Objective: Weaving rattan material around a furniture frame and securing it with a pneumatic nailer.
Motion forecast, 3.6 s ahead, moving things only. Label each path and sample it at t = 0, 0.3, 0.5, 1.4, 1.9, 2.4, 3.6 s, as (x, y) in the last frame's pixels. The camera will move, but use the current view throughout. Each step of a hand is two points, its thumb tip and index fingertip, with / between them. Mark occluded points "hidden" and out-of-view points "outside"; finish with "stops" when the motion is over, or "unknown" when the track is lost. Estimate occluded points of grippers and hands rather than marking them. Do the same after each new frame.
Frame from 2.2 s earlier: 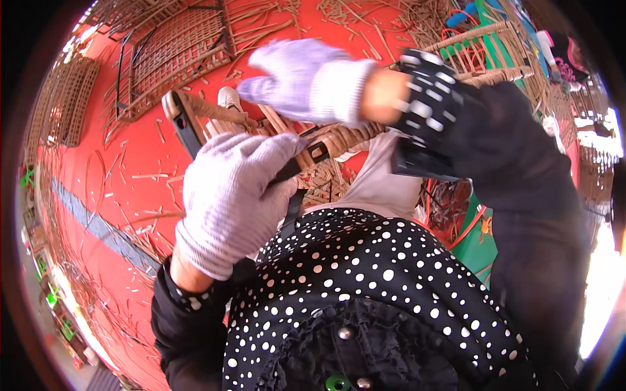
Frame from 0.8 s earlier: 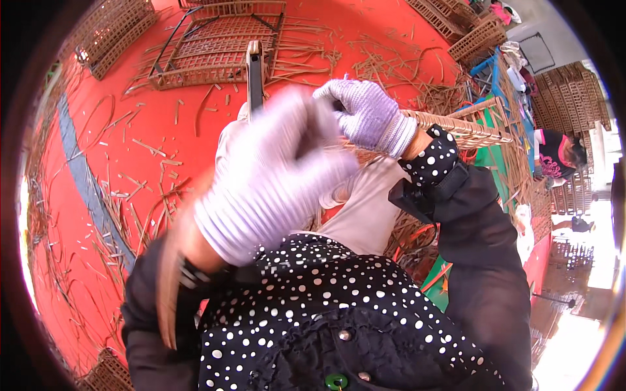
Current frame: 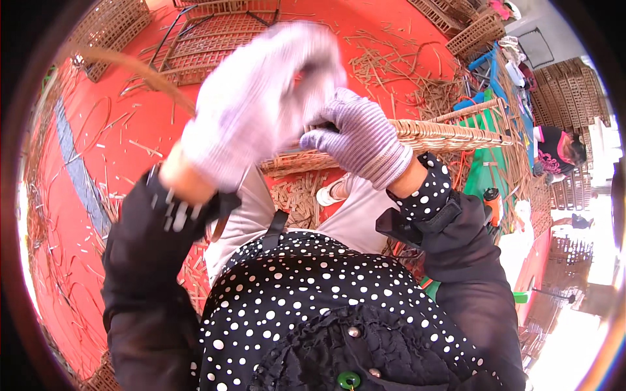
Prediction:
woven rattan furniture frame: (401, 137) (359, 146) (375, 140) (410, 133) (428, 135) (419, 132) (383, 141)
brown rattan strip: (156, 78) (183, 235) (181, 230) hidden hidden hidden (278, 214)
left hand: (324, 87)/(318, 65) (301, 181)/(281, 132) (308, 150)/(299, 130) (286, 98)/(277, 92) (283, 181)/(274, 139) (277, 151)/(278, 172) (283, 162)/(285, 180)
right hand: (300, 140)/(304, 126) (298, 139)/(304, 119) (299, 140)/(302, 120) (295, 149)/(306, 130) (282, 138)/(280, 122) (286, 137)/(287, 124) (291, 161)/(292, 134)

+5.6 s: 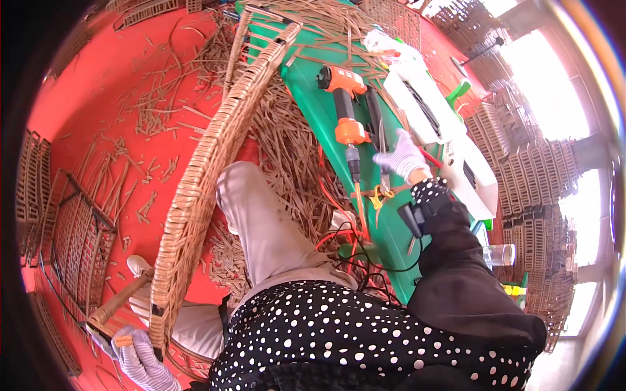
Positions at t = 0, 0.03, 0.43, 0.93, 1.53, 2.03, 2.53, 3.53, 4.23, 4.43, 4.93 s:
woven rattan furniture frame: (203, 171) (203, 169) (208, 162) (192, 165) (186, 213) (185, 208) (182, 209) (197, 202) (207, 170) (202, 173) (188, 218)
orange pneumatic nailer: (347, 106) (347, 106) (345, 97) (363, 55) outside outside outside (369, 103) (345, 93) stops
red-handled cutters: (428, 156) (428, 156) (428, 156) (428, 156) (428, 156) (428, 156) (428, 156) (428, 156) (428, 156) (420, 161) (343, 106)
brown rattan strip: (123, 341) (121, 337) (124, 333) (129, 325) (136, 315) (136, 315) (134, 320) hidden hidden hidden (144, 340)
left hand: (136, 336)/(133, 331) (135, 335)/(132, 329) (138, 334)/(142, 337) (132, 335)/(133, 335) (147, 326)/(149, 332) (150, 323)/(148, 325) (147, 329)/(152, 337) (169, 345)/(151, 331) (150, 340)/(137, 327) (151, 343)/(137, 330) (128, 345)/(122, 332)
right hand: (381, 155)/(401, 130) (381, 159)/(400, 133) (340, 121)/(370, 93) (374, 77)/(377, 62) (313, 353)/(275, 324) (291, 341)/(238, 295) (281, 342)/(215, 323) (358, 107)/(366, 103) (418, 173)/(432, 155) (419, 172)/(432, 149) (362, 139)/(351, 99)

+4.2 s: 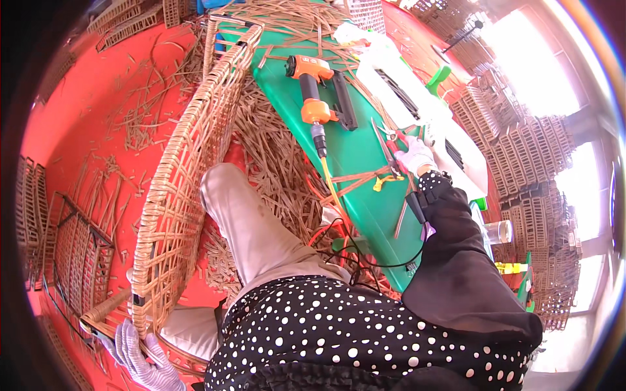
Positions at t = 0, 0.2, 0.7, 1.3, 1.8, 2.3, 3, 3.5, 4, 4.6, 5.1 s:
woven rattan furniture frame: (186, 176) (182, 179) (171, 221) (164, 231) (164, 231) (164, 231) (125, 237) (143, 236) (137, 247) (160, 263) (161, 276)
red-handled cutters: (395, 143) (395, 145) (306, 88) (152, 277) (198, 134) hidden hidden hidden hidden hidden hidden
brown rattan strip: (181, 373) (181, 373) (181, 373) (181, 373) (181, 373) outside (43, 260) (63, 245) (55, 282) (76, 366) (73, 363)
long brown rattan strip: (193, 355) (193, 355) (193, 355) (193, 355) (193, 355) (193, 355) outside (64, 317) (58, 314) (95, 371) (95, 371)
left hand: (141, 338)/(127, 324) (141, 340)/(127, 326) (117, 338)/(112, 327) (119, 339)/(116, 328) (115, 366)/(108, 363) outside outside/(96, 386) (119, 293)/(88, 285) (127, 292)/(102, 295) (155, 319)/(123, 316) (158, 316)/(131, 320)
right hand: (395, 158)/(409, 138) (397, 157)/(408, 133) (323, 125)/(306, 90) (166, 272)/(117, 262) (210, 164)/(184, 130) (289, 156)/(280, 137) (83, 300)/(89, 310) (63, 234)/(87, 251) (62, 262)/(84, 285) (79, 345)/(111, 364) (66, 337)/(93, 351)

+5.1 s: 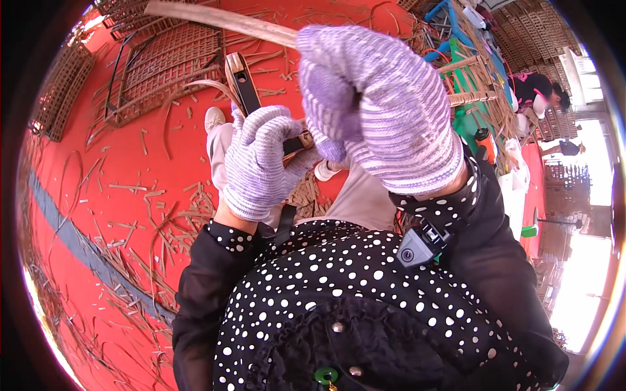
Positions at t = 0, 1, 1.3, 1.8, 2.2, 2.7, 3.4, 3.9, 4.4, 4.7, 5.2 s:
woven rattan furniture frame: (308, 139) (383, 116) (385, 112) (389, 115) (354, 128) (355, 131) (380, 118) (388, 115) (355, 132) (353, 134) (353, 139)
brown rattan strip: (249, 26) (281, 104) (284, 107) (267, 178) (282, 178) (307, 178) (286, 115) (253, 74) (281, 174) (199, 244) (295, 214)
left hand: (317, 156)/(297, 126) (323, 158)/(309, 133) (312, 159)/(296, 126) (261, 187)/(256, 183) (279, 194)/(283, 174) (329, 197)/(327, 200) (301, 88)/(264, 92) (300, 111)/(257, 115) (281, 187)/(271, 182) (317, 201)/(300, 193) (286, 126)/(291, 158)
right hand: (328, 23)/(305, 75) (319, 156)/(317, 131) (317, 153)/(307, 132) (309, 152)/(300, 134) (313, 152)/(301, 134) (308, 156)/(281, 123) (300, 162)/(315, 112) (305, 159)/(298, 139) (310, 164)/(295, 142) (305, 165)/(285, 137) (303, 158)/(291, 128)

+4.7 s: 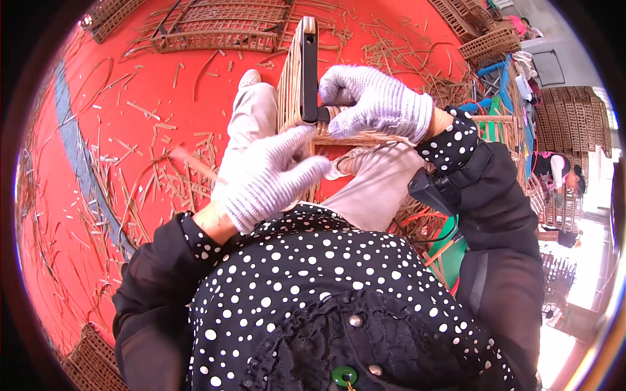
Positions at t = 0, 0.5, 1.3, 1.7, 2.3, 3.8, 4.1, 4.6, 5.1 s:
woven rattan furniture frame: (377, 135) (385, 143) (382, 126) (384, 126) (377, 132) (433, 117) (428, 114) (435, 116) (442, 98)
brown rattan strip: (196, 164) (306, 162) (323, 46) (330, 114) hidden (317, 70) (312, 36) (326, 42) (323, 51)
long brown rattan strip: (293, 179) (293, 179) (305, 141) (304, 145) (266, 147) stops
left hand: (327, 168)/(313, 158) (332, 80)/(325, 108) (305, 162)/(283, 168) (300, 158)/(279, 165) (312, 122)/(327, 109) (318, 72)/(321, 69) (318, 56)/(321, 50) (326, 53)/(325, 49) (336, 61)/(337, 57)
right hand: (328, 133)/(319, 104) (329, 126)/(328, 97) (325, 128)/(326, 101) (325, 132)/(325, 106) (329, 131)/(313, 106) (335, 90)/(347, 74) (304, 88)/(340, 73) (313, 82)/(340, 76) (333, 98)/(352, 79)

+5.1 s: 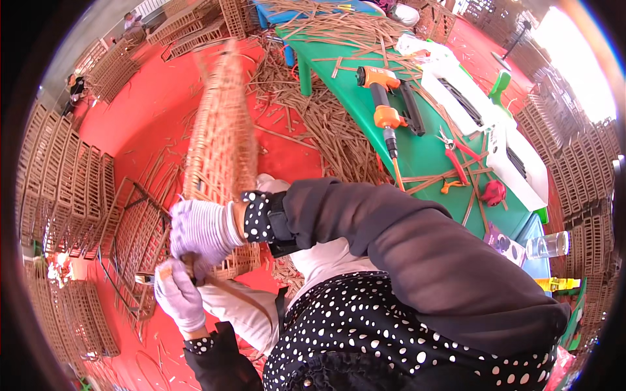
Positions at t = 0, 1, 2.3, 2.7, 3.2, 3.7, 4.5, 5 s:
woven rattan furniture frame: (221, 156) (187, 194) (178, 200) (178, 198) (177, 194) (193, 177) (199, 165) (182, 188)
orange pneumatic nailer: (384, 98) (384, 92) (239, 263) (233, 252) (233, 254) (284, 136) (396, 104) (396, 104)
red-handled cutters: (456, 153) (456, 153) (456, 153) (456, 153) (456, 153) (456, 153) (456, 153) (473, 150)
brown rattan strip: (166, 273) (146, 253) (128, 265) (129, 262) (128, 261) (132, 250) (166, 242) (192, 237)
left hand: (174, 264)/(172, 260) (154, 248)/(158, 250) (139, 260)/(146, 264) (140, 257)/(145, 258) (139, 257)/(145, 257) (148, 250)/(151, 250) (177, 260)/(171, 246) (185, 250)/(161, 233)
right hand: (200, 278)/(189, 253) (376, 95)/(382, 90) (239, 244)/(223, 250) (237, 242)/(220, 245) (232, 225)/(221, 243) (290, 156)/(274, 135) (425, 112)/(435, 102) (474, 149)/(475, 149)

